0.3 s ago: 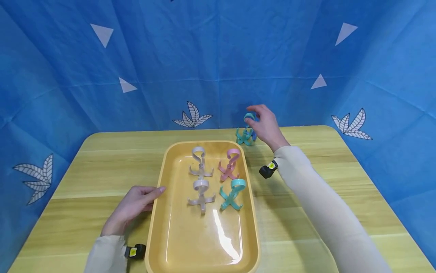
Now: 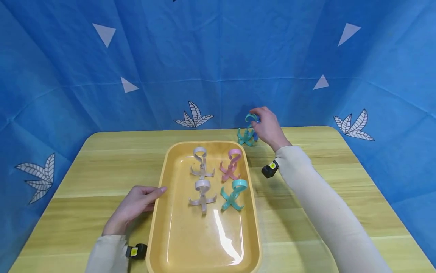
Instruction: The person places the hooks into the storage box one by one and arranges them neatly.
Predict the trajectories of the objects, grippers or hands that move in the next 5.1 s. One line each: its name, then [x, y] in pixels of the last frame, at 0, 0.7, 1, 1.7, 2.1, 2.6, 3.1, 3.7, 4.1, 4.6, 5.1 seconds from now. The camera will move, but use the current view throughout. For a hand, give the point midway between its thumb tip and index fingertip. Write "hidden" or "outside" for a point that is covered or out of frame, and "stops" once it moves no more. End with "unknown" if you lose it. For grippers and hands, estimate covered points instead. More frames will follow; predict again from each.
teal four-pronged hook: [248, 130] [249, 132] [251, 132] [252, 134] [257, 132] [259, 138] [264, 146] [274, 160] [278, 173] [278, 192] [270, 216]
right hand: [252, 117] [253, 117] [255, 117] [255, 117] [260, 114] [264, 119] [269, 126] [279, 142] [285, 156] [289, 178] [280, 201]

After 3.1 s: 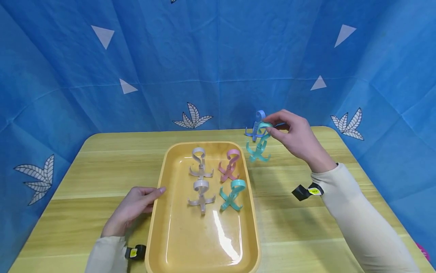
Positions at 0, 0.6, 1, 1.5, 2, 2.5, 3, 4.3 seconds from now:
teal four-pronged hook: [260, 144] [271, 158] [274, 171] [275, 189] [266, 214] [243, 229] [230, 231] [201, 237]
right hand: [266, 126] [277, 141] [282, 154] [286, 176] [276, 199] [248, 219] [233, 224] [200, 229]

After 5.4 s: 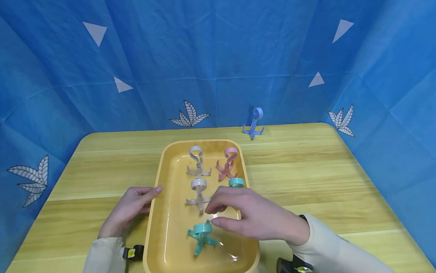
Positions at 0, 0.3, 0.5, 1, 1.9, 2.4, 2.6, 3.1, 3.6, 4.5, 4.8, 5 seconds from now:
blue four-pronged hook: [254, 124] [254, 124] [254, 124] [254, 124] [254, 124] [254, 124] [254, 124] [254, 124] [253, 122] [257, 122] [262, 122] [265, 122]
right hand: [211, 218] [222, 210] [231, 200] [251, 171] [262, 143] [264, 128] [265, 123] [263, 112] [261, 111] [264, 111] [269, 109] [271, 110]

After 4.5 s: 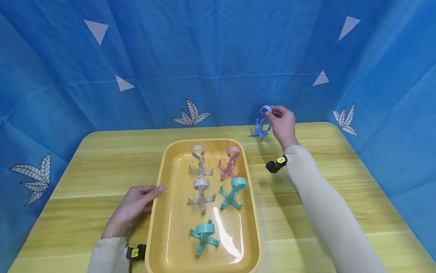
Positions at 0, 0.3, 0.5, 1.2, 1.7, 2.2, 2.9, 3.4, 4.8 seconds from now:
blue four-pronged hook: [262, 123] [267, 123] [270, 124] [273, 133] [276, 140] [275, 151] [277, 162] [277, 172] [259, 218]
right hand: [267, 111] [273, 109] [274, 110] [274, 116] [277, 121] [278, 132] [279, 142] [280, 152] [259, 205]

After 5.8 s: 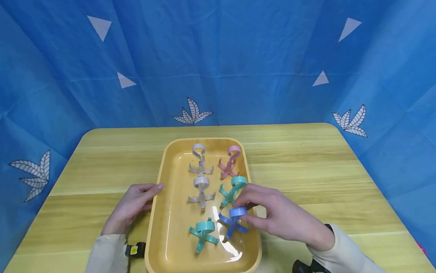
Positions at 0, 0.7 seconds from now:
right hand: [239, 214] [240, 223]

